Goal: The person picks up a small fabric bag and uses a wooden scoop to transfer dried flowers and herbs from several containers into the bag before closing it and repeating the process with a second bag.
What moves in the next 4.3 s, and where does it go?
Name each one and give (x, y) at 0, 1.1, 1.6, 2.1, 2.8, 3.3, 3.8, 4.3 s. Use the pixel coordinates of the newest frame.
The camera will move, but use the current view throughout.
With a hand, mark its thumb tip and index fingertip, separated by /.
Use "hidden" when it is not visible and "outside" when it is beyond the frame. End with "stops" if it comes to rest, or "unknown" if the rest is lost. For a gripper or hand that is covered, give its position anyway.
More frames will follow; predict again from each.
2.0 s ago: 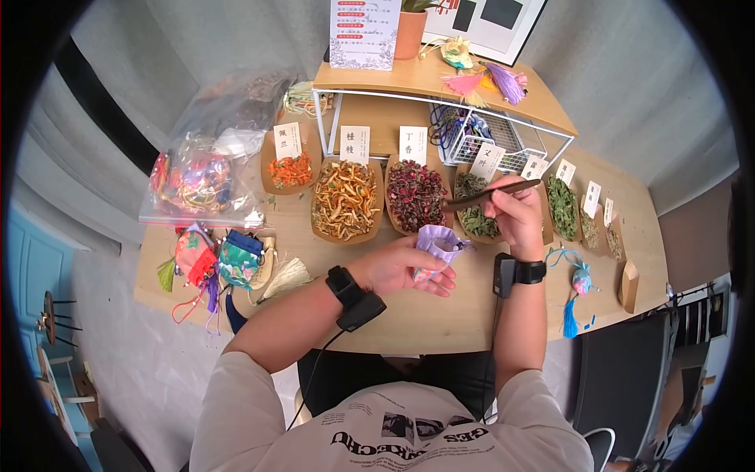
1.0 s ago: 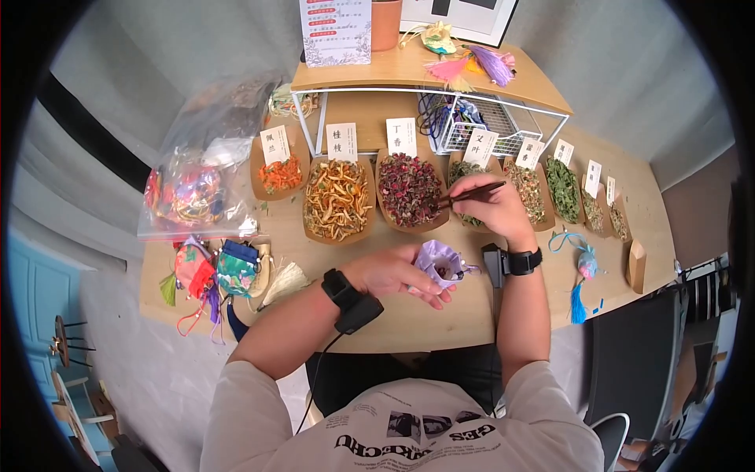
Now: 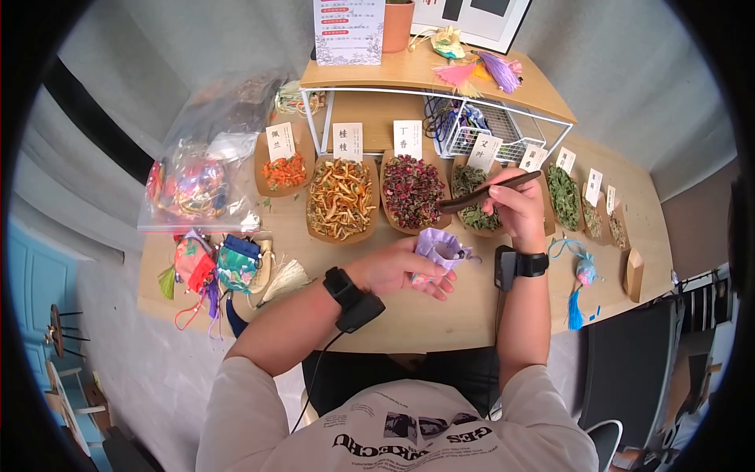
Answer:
dark wooden tongs: (488, 191) (447, 176) (441, 180) (443, 183) (440, 186) (443, 185) (475, 203) (455, 184)
right hand: (493, 189)/(491, 184) (444, 180)/(443, 170) (436, 185)/(435, 173) (437, 188)/(437, 176) (434, 192)/(434, 181) (436, 190)/(435, 181) (486, 195)/(477, 184) (452, 189)/(451, 181)

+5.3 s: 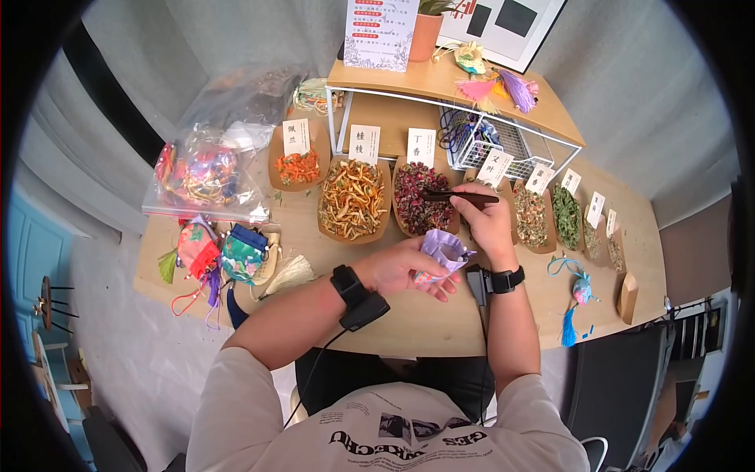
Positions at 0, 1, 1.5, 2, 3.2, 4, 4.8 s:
dark wooden tongs: (460, 197) (474, 191) (455, 196) (458, 196) (449, 196) (468, 192) (482, 194)
right hand: (455, 201)/(454, 192) (469, 195)/(470, 185) (449, 200)/(450, 192) (453, 199)/(453, 191) (446, 203)/(445, 191) (462, 195)/(461, 186) (480, 195)/(478, 184)

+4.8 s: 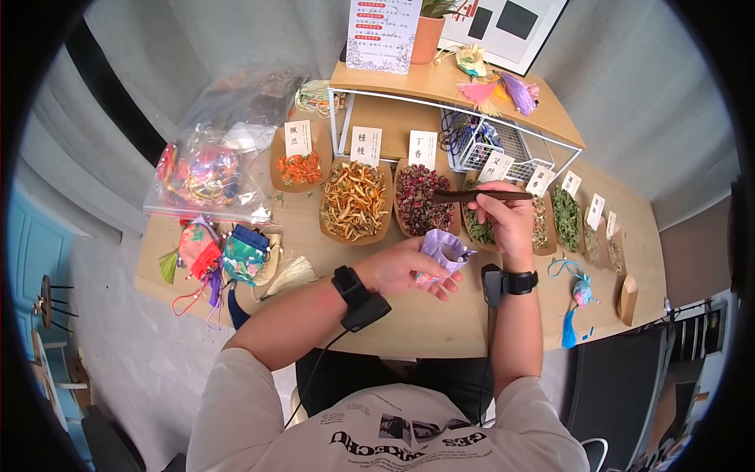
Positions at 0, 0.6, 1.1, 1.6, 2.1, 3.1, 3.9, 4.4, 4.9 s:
lavender fabric drawstring bag: (441, 254) (432, 317) (429, 321) (441, 253) (445, 264) (446, 266) (445, 266) (444, 264) (442, 254)
dark wooden tongs: (483, 196) (428, 218) (403, 222) (498, 208) (458, 210) (465, 199) (456, 202) (456, 202) (480, 193)
left hand: (443, 270)/(459, 255) (410, 341)/(460, 320) (401, 347)/(456, 329) (439, 273)/(463, 256) (441, 287)/(466, 271) (442, 289)/(464, 274) (442, 289)/(463, 273) (442, 285)/(463, 270) (445, 272)/(460, 259)
right hand: (481, 197)/(480, 186) (427, 226)/(424, 211) (400, 231)/(397, 218) (510, 208)/(507, 197) (448, 218)/(446, 206) (460, 204)/(461, 195) (450, 206)/(452, 196) (450, 206)/(452, 198) (482, 192)/(480, 186)

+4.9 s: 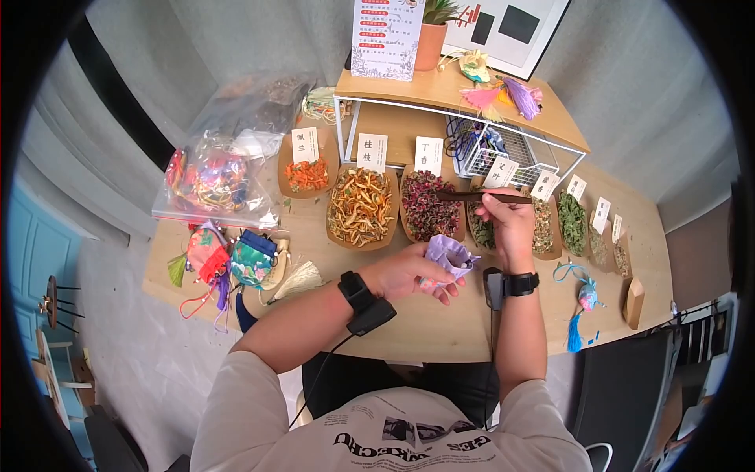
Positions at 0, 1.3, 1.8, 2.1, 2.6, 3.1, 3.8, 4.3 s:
lavender fabric drawstring bag: (447, 260) (442, 248) (451, 267) (453, 277) (454, 281) (449, 262) (452, 279) (451, 279)
dark wooden tongs: (485, 198) (491, 197) (487, 226) (480, 238) (475, 248) (506, 231) (457, 215) (458, 210)
left hand: (450, 277)/(464, 264) (450, 258)/(459, 261) (454, 284)/(459, 275) (455, 299)/(456, 291) (453, 304)/(451, 296) (453, 298)/(467, 268) (445, 315)/(464, 288) (449, 313)/(463, 292)
right hand: (486, 198)/(485, 191) (490, 201)/(488, 193) (489, 226)/(489, 214) (478, 247)/(480, 233) (473, 259)/(474, 247) (521, 229)/(517, 221) (456, 220)/(456, 207) (450, 212)/(448, 198)

